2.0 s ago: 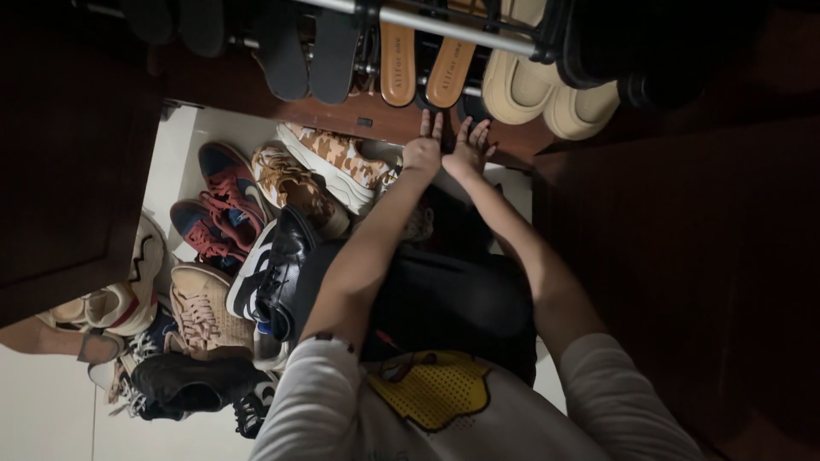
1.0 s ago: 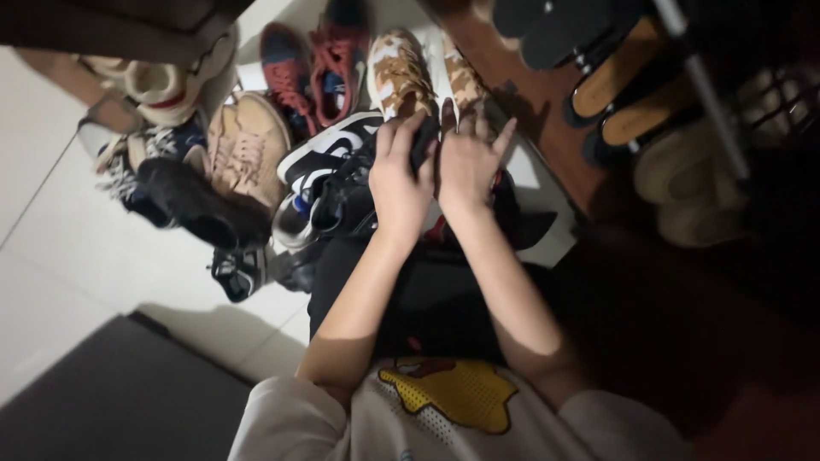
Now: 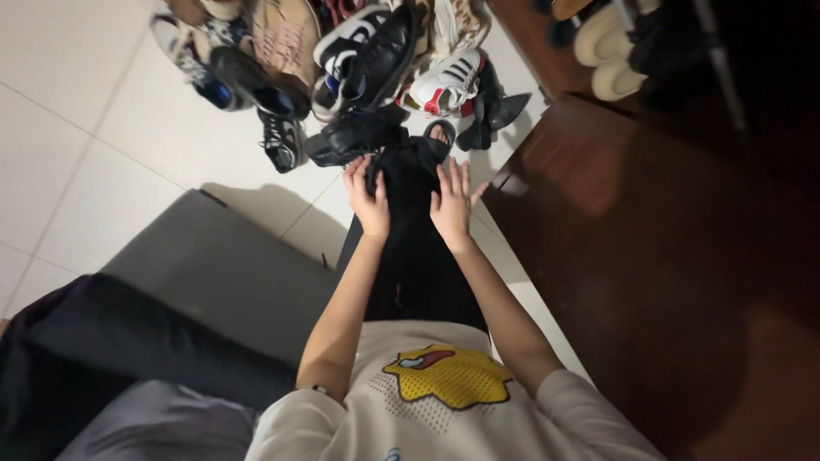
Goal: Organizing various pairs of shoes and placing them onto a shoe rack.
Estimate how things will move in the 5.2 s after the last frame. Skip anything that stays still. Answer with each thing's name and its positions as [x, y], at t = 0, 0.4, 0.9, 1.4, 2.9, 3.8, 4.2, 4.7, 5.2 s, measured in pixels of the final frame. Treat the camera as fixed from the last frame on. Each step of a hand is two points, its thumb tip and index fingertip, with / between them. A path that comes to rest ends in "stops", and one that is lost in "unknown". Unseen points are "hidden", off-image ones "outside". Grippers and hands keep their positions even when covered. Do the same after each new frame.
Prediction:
black cloth: [373, 177] [383, 251] [460, 378] [437, 422] [289, 358] [162, 342] [148, 355] [330, 335] [418, 329]
left hand: [379, 172]/[368, 159] [394, 248]/[381, 233] [474, 372]/[465, 364] [452, 417]/[441, 415] [304, 355]/[280, 342] [182, 335]/[158, 323] [169, 354]/[153, 340] [344, 335]/[342, 319] [429, 328]/[428, 312]
right hand: [433, 192]/[438, 163] [453, 257]/[460, 227] [506, 337]/[522, 317] [493, 390]/[503, 381] [377, 348]/[406, 354] [274, 337]/[296, 349] [255, 355]/[250, 356] [417, 339]/[418, 340] [458, 309]/[462, 307]

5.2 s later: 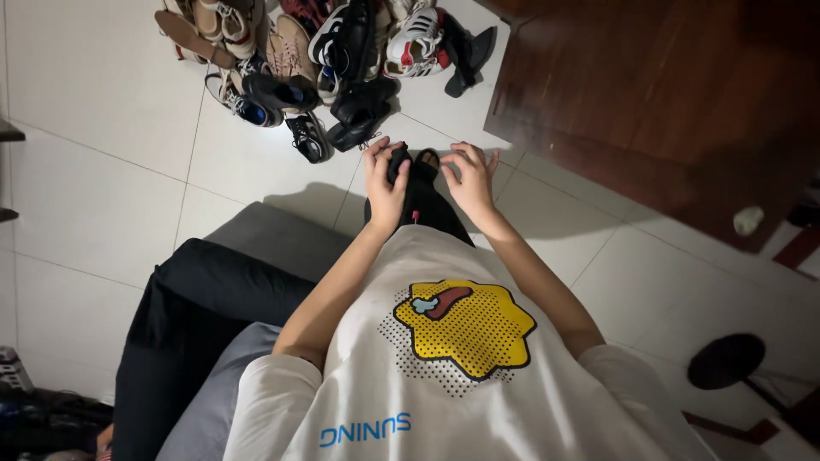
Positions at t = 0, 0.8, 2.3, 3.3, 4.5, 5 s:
black pointed-toe shoe: [456, 41] [456, 41] [462, 65] [425, 45] [441, 33] [421, 36]
black pointed-toe shoe: [475, 56] [475, 56] [475, 56] [475, 56] [471, 75] [455, 59]
black cloth: [397, 164] [378, 96] [431, 63] [410, 73] [423, 59] [407, 66]
left hand: [406, 162]/[399, 146] [392, 97]/[370, 90] [437, 70]/[415, 63] [424, 76]/[412, 73] [427, 62]/[418, 50] [409, 68]/[403, 62]
right hand: [443, 167]/[444, 163] [423, 99]/[423, 95] [455, 85]/[453, 82] [415, 99]/[421, 85] [475, 90]/[468, 93] [459, 67]/[449, 74]

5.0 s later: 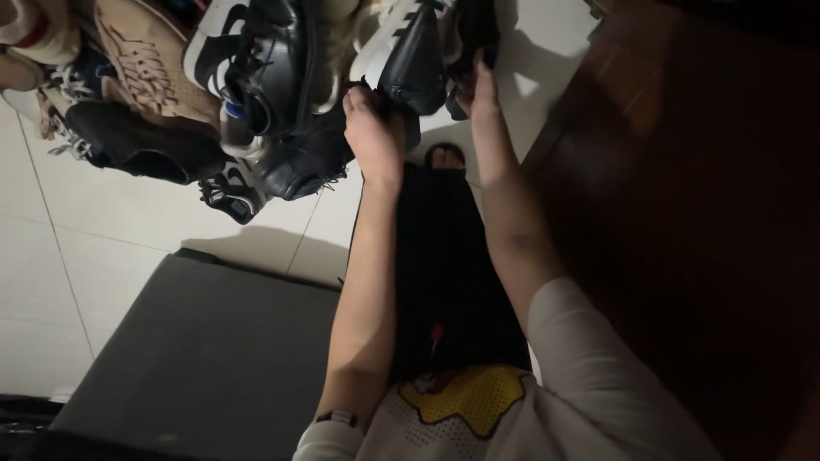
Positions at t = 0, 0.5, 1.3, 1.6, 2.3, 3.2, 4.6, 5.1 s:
black pointed-toe shoe: [413, 69] [374, 151] outside hidden hidden hidden outside outside
black pointed-toe shoe: [474, 38] [486, 105] hidden hidden hidden hidden hidden hidden
black cloth: [382, 105] [346, 192] outside outside hidden hidden hidden hidden
left hand: [387, 108]/[373, 97] [368, 192]/[350, 190] outside outside unknown
right hand: [480, 48]/[459, 57] [484, 118]/[469, 131] outside unknown

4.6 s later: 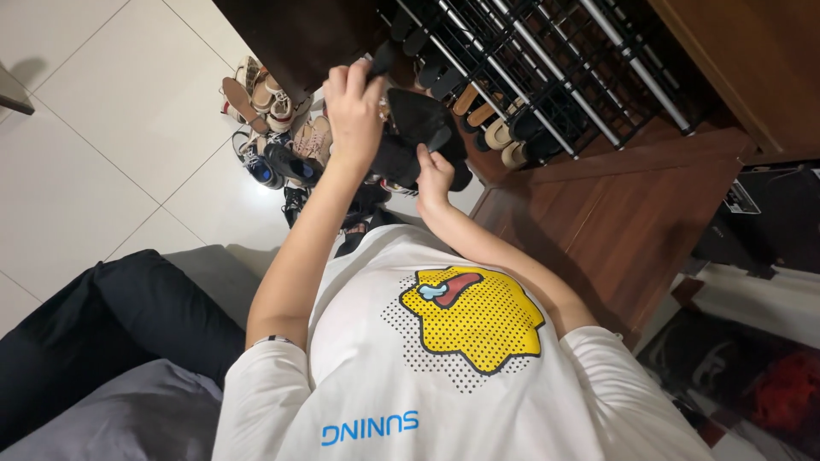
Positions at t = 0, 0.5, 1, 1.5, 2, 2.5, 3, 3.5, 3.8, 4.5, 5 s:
black pointed-toe shoe: [397, 159] [395, 160] [402, 161] [407, 135] [415, 139] [418, 127] [425, 113] [425, 109] [420, 113] [430, 142] [444, 137]
black pointed-toe shoe: [420, 118] [422, 121] [423, 110] [444, 94] [453, 100] [464, 94] [472, 92] [477, 92] [473, 96] [468, 139] [478, 140]
black cloth: [378, 64] [366, 76] [383, 85] [376, 115] [393, 126] [390, 126] [388, 109] [409, 164] [423, 179] [433, 187] [440, 167]
left hand: [381, 96]/[385, 77] [379, 101]/[377, 96] [398, 121]/[397, 109] [379, 152]/[385, 138] [391, 174]/[400, 159] [392, 158]/[401, 144] [395, 142]/[405, 122] [408, 161]/[414, 148] [423, 161]/[430, 142] [428, 158]/[437, 159] [440, 147]/[440, 154]
right hand: [421, 144]/[423, 168] [423, 144]/[427, 167] [420, 136]/[425, 157] [444, 124]/[436, 125] [452, 128]/[436, 130] [462, 123]/[444, 125] [467, 118]/[447, 117] [469, 117]/[450, 113] [466, 121]/[445, 120] [462, 154]/[454, 158] [471, 154]/[467, 156]

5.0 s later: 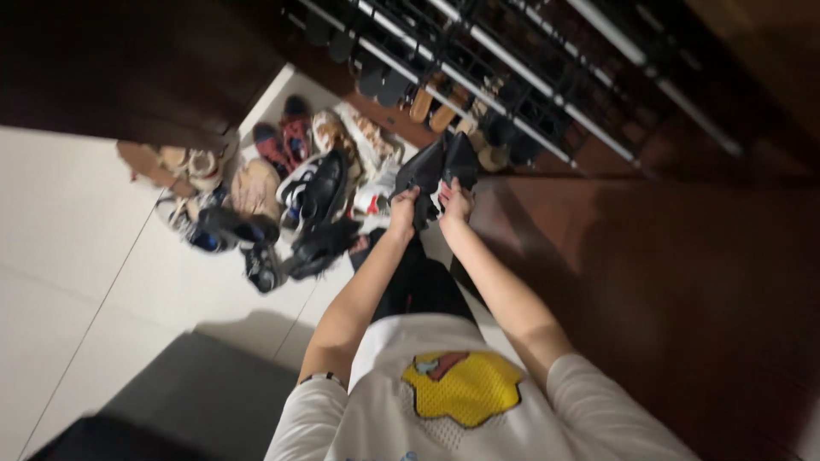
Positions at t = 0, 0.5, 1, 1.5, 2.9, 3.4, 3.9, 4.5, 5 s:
black pointed-toe shoe: [420, 172] [443, 123] [455, 93] [462, 87] [452, 99] stops
black pointed-toe shoe: [460, 159] [481, 128] [476, 122] [481, 119] [480, 119] [488, 115] [480, 105] [483, 116] [483, 116]
black cloth: [424, 210] [446, 156] hidden hidden hidden hidden hidden hidden [416, 274]
left hand: [418, 185]/[421, 194] [441, 133]/[444, 140] [480, 91]/[481, 87] [488, 77]/[491, 73] [497, 69]/[499, 65] [495, 68]/[495, 65] [470, 90]/[468, 65] [453, 154]/[450, 130] [420, 264]/[414, 244]
right hand: [456, 178]/[451, 180] [472, 137]/[469, 138] [487, 104]/[488, 90] [501, 98]/[501, 78] [496, 87]/[495, 72] [501, 78]/[503, 67] [482, 104]/[489, 88] [459, 153]/[467, 133] [452, 239]/[457, 214]

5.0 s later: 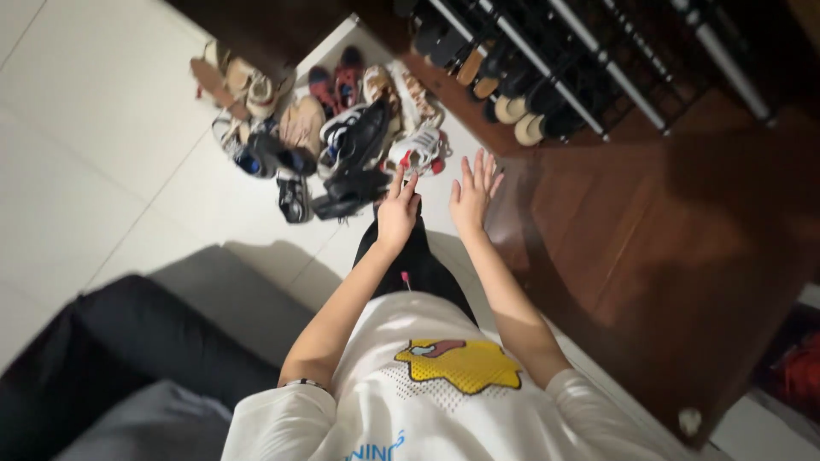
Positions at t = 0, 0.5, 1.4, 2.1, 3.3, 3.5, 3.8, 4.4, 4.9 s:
black cloth: [413, 205] [397, 320] [288, 386] [259, 319] [159, 250] [179, 245] [210, 234] [152, 169] [178, 170]
left hand: [418, 196]/[416, 175] [405, 310]/[399, 296] [290, 370]/[277, 358] [256, 301]/[240, 287] [162, 225]/[154, 204] [183, 224]/[174, 203] [213, 214]/[206, 193] [177, 145]/[189, 127] [190, 166]/[208, 154]
right hand: [454, 180]/[463, 155] [468, 285]/[466, 265] [377, 335]/[371, 318] [411, 250]/[406, 231] [320, 247]/[318, 231] [317, 239]/[317, 223] [315, 225]/[314, 208] [260, 192]/[269, 179] [245, 212]/[258, 201]

